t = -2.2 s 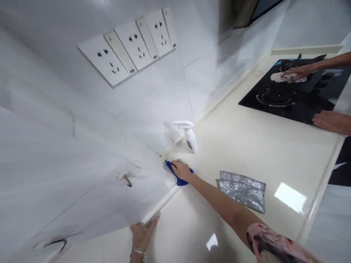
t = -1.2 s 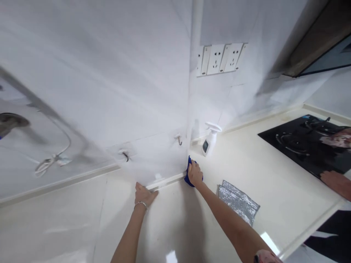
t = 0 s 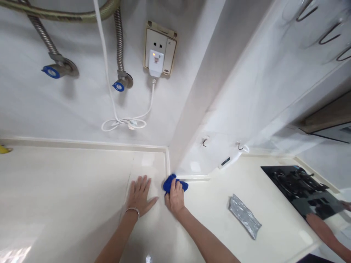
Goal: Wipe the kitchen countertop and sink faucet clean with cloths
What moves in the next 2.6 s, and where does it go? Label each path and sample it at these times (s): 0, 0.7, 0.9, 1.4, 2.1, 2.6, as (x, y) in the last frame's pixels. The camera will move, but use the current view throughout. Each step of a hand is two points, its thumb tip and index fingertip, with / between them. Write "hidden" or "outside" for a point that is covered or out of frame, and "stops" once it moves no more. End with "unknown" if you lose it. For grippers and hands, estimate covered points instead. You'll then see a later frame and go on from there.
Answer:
blue cleaning cloth: (174, 183) (160, 188) (158, 186) (155, 154) (159, 191) (175, 219)
left hand: (156, 197)/(150, 179) (146, 195)/(142, 177) (145, 191)/(138, 176) (145, 192)/(140, 178) (142, 188)/(143, 179) (166, 221)/(163, 212)
right hand: (169, 193)/(174, 178) (159, 200)/(152, 187) (153, 193)/(147, 183) (155, 159)/(153, 154) (157, 205)/(154, 188) (184, 221)/(179, 210)

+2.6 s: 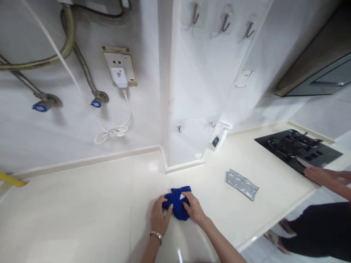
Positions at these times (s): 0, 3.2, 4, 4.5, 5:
blue cleaning cloth: (178, 202) (163, 176) (199, 224) outside outside
left hand: (170, 204)/(167, 199) (162, 172)/(160, 172) (211, 239)/(208, 222) outside outside

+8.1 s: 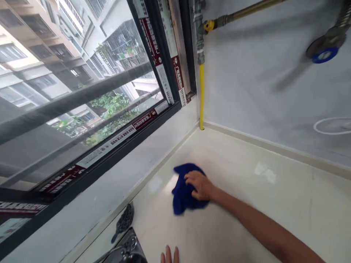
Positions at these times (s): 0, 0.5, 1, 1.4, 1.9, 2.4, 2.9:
blue cleaning cloth: (188, 188) (198, 141) (170, 175) (161, 219) (159, 229) (140, 215) (179, 171)
right hand: (194, 194)/(185, 186) (190, 145)/(195, 137) (165, 185)/(164, 171) (166, 234)/(152, 221) (168, 243)/(151, 232) (139, 222)/(130, 212) (177, 174)/(174, 164)

